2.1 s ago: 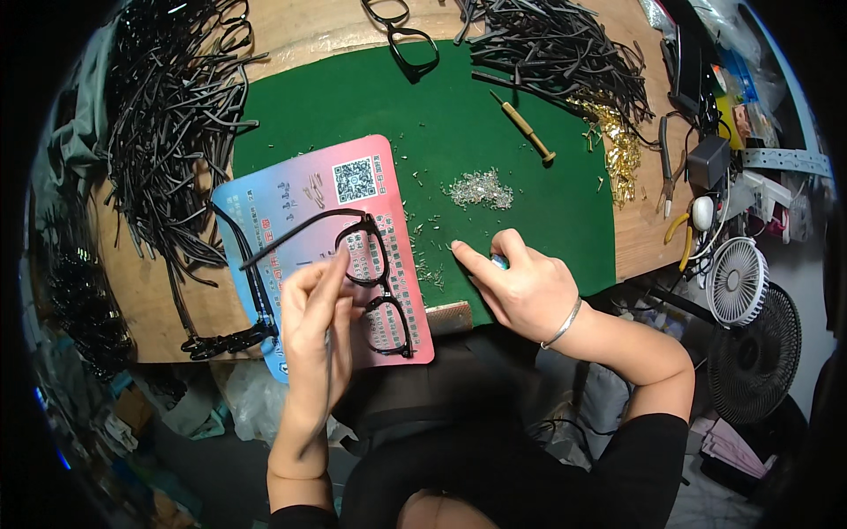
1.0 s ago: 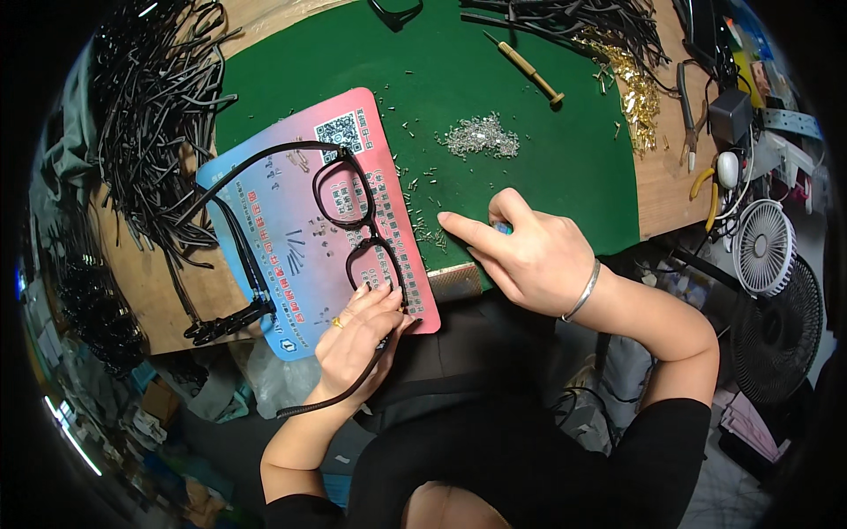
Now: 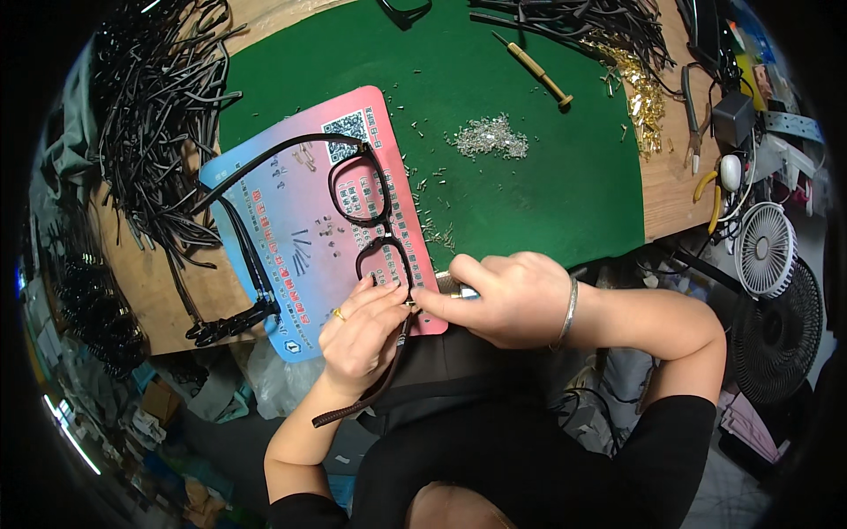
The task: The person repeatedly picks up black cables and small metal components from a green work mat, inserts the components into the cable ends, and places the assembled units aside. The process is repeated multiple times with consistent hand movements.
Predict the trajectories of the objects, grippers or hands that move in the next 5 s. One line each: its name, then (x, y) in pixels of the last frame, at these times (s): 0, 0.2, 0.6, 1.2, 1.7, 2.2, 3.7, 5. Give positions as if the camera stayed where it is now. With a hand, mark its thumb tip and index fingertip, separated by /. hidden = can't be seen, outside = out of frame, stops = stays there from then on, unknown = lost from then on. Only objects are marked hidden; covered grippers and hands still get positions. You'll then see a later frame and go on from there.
small electric screwdriver with brass tip: (467, 291) (459, 287) (452, 280) (453, 263) (472, 258) (505, 242) (450, 262) (516, 287)
black eyeglass frame: (377, 231) (378, 231) (380, 231) (325, 389) (222, 325) (227, 322) (227, 322) hidden
black eyeglass temple arm: (372, 391) (376, 390) (380, 389) (368, 435) hidden hidden hidden hidden
black eyeglass temple arm: hidden hidden hidden hidden hidden (159, 212) (404, 304) (466, 343)
left hand: (405, 307)/(404, 307) (406, 307)/(403, 308) (408, 306)/(403, 306) (366, 402)/(346, 399) (262, 296)/(241, 280) (155, 196)/(154, 194) (393, 298)/(400, 265) (473, 333)/(486, 322)
right hand: (463, 307)/(428, 291) (460, 301)/(425, 278) (461, 300)/(423, 275) (458, 279)/(431, 242) (475, 275)/(451, 241) (499, 257)/(485, 221) (463, 261)/(470, 248) (484, 315)/(498, 298)

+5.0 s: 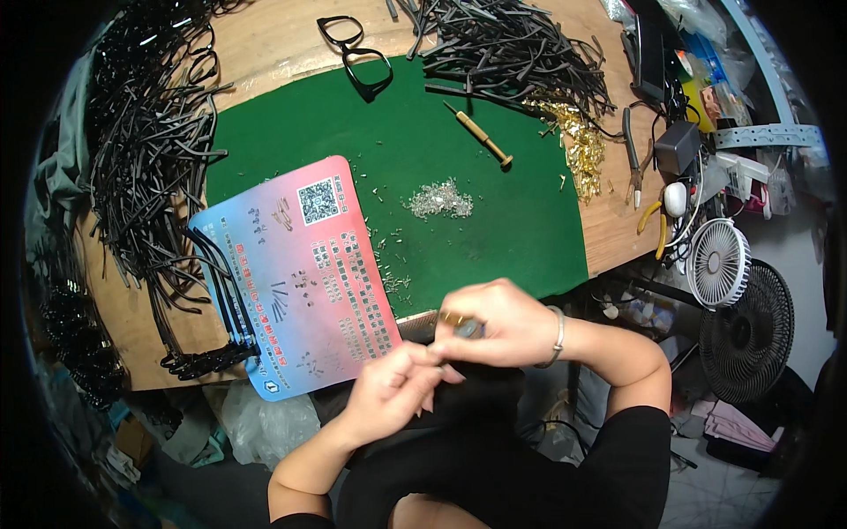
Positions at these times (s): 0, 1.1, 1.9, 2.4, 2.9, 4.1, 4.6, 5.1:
small electric screwdriver with brass tip: (466, 327) (466, 302) (475, 269) (464, 281) (482, 301) (500, 260) (493, 260) (426, 313)
black eyeglass temple arm: (426, 377) (427, 350) (417, 325) (418, 338) (436, 352) (397, 306) (391, 315) (388, 311)
left hand: (431, 369)/(443, 358) (424, 344)/(432, 321) (412, 327)/(415, 305) (416, 343)/(423, 318) (434, 359)/(447, 336) (393, 317)/(399, 286) (389, 321)/(394, 292) (393, 310)/(393, 287)
right hand: (438, 351)/(451, 337) (424, 314)/(443, 307) (459, 278)/(469, 261) (469, 280)/(471, 271) (450, 333)/(448, 324) (480, 276)/(467, 245) (480, 276)/(462, 245) (434, 326)/(415, 302)

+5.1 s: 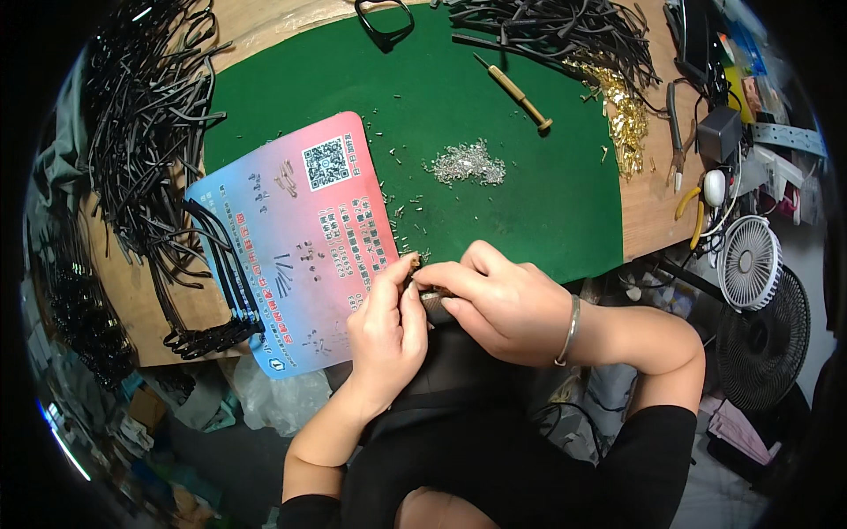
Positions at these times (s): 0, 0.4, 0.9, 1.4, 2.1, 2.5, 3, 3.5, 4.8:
small electric screwdriver with brass tip: (447, 292) (445, 292) (451, 283) (503, 249) (625, 159) (609, 206) (497, 290) (477, 259) (508, 217)
black eyeglass temple arm: (405, 287) (408, 285) (409, 281) (497, 93) (357, 317) hidden hidden hidden hidden
black eyeglass temple arm: hidden hidden hidden hidden (440, 93) (362, 329) (433, 317) (440, 312) (379, 281)
left hand: (411, 286)/(411, 260) (409, 283)/(408, 252) (408, 280)/(409, 250) (505, 92)/(505, 68) (385, 179)/(390, 158) (361, 323)/(355, 314) (432, 324)/(445, 302) (436, 315)/(449, 298) (386, 286)/(386, 255)
right hand: (456, 307)/(434, 280) (450, 302)/(429, 269) (437, 286)/(417, 265) (489, 261)/(483, 219) (599, 161)/(608, 160) (578, 200)/(580, 192) (455, 293)/(451, 281) (440, 291)/(439, 282) (494, 240)/(471, 198)

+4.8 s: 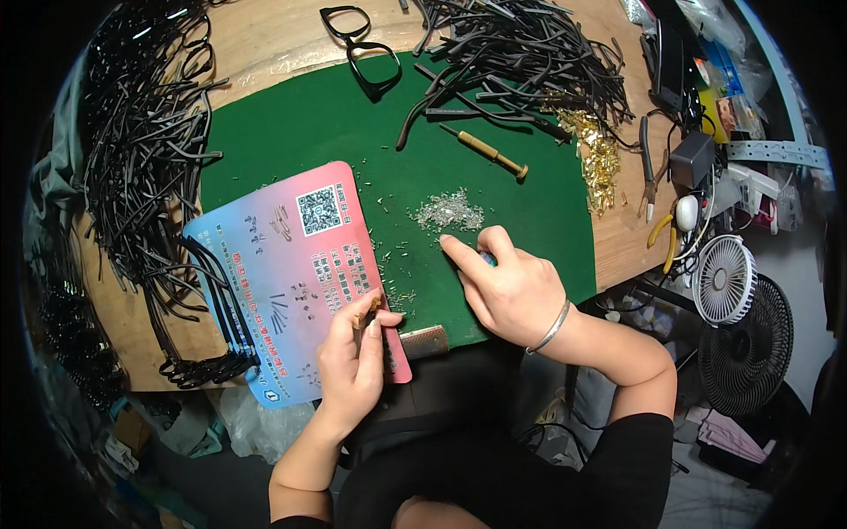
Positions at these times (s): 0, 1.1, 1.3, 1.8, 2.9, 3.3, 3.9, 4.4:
small electric screwdriver with brass tip: (487, 258) (426, 320) (422, 317) (415, 273) (430, 364) (440, 268) (469, 280) (466, 285)
black eyeglass frame: (360, 45) (360, 45) (360, 45) (360, 45) (380, 349) (382, 350) (372, 367) (374, 366)
black eyeglass temple arm: hidden hidden hidden hidden (323, 359) (343, 348) (352, 362) (357, 367)
black eyeglass temple arm: (368, 317) (379, 319) (378, 316) (317, 272) (267, 334) (283, 337) (323, 370) (325, 370)
left hand: (374, 322)/(374, 293) (378, 323)/(376, 286) (374, 321)/(374, 284) (327, 282)/(299, 241) (327, 298)/(330, 290) (341, 293)/(341, 284) (353, 313)/(357, 303) (351, 309)/(357, 300)
right hand: (474, 279)/(453, 241) (412, 335)/(394, 317) (406, 328)/(393, 313) (416, 296)/(406, 258) (421, 377)/(418, 356) (419, 302)/(407, 244) (460, 305)/(434, 271) (456, 305)/(428, 268)

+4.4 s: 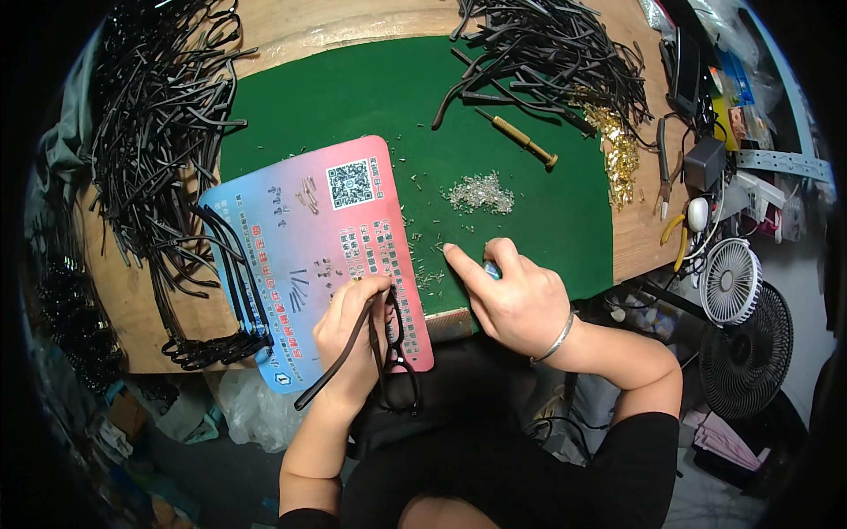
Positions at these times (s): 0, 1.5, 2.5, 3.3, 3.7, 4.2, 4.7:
small electric screwdriver with brass tip: (491, 270) (434, 279) (504, 242) (497, 254) (484, 287) (455, 330) (441, 329)
black eyeglass frame: (397, 349) (390, 355) (372, 283) (371, 272) stops
black eyeglass temple arm: (377, 350) (374, 355) (274, 349) (392, 395) (387, 430) (359, 426) (365, 420)
black eyeglass temple arm: (344, 353) (318, 293) (295, 227) (293, 213) (275, 197) stops
left hand: (373, 290)/(380, 280) (375, 279)/(377, 272) (319, 288)/(321, 265) (402, 353)/(403, 342) (401, 346)/(395, 341) (391, 343)/(391, 341) (395, 341)/(392, 340)
right hand: (479, 290)/(454, 250) (434, 291)/(401, 268) (491, 270)/(474, 228) (488, 276)/(457, 242) (462, 320)/(437, 290) (450, 350)/(414, 339) (442, 336)/(420, 320)

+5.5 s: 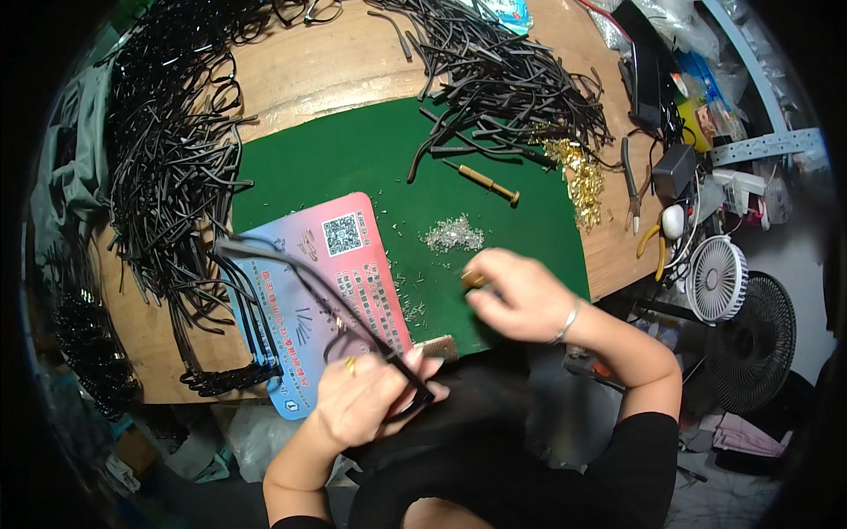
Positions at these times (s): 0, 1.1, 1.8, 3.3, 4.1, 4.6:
small electric screwdriver with brass tip: (479, 282) (528, 252) (498, 289) (467, 342) (483, 277) (477, 277)
black eyeglass frame: (377, 366) (209, 388) (209, 388) hidden hidden hidden
black eyeglass temple arm: hidden (232, 269) (329, 351) (442, 374) (403, 329) (399, 340)
left hand: (435, 381)/(412, 345) (210, 259)/(211, 250) (311, 339)/(308, 297) (437, 382)/(450, 361) (398, 338)/(404, 309) (394, 340)/(398, 316)
right hand: (474, 294)/(474, 275) (499, 274)/(506, 269) (474, 307)/(476, 301) (450, 378)/(430, 356) (473, 292)/(453, 264) (476, 293)/(449, 266)

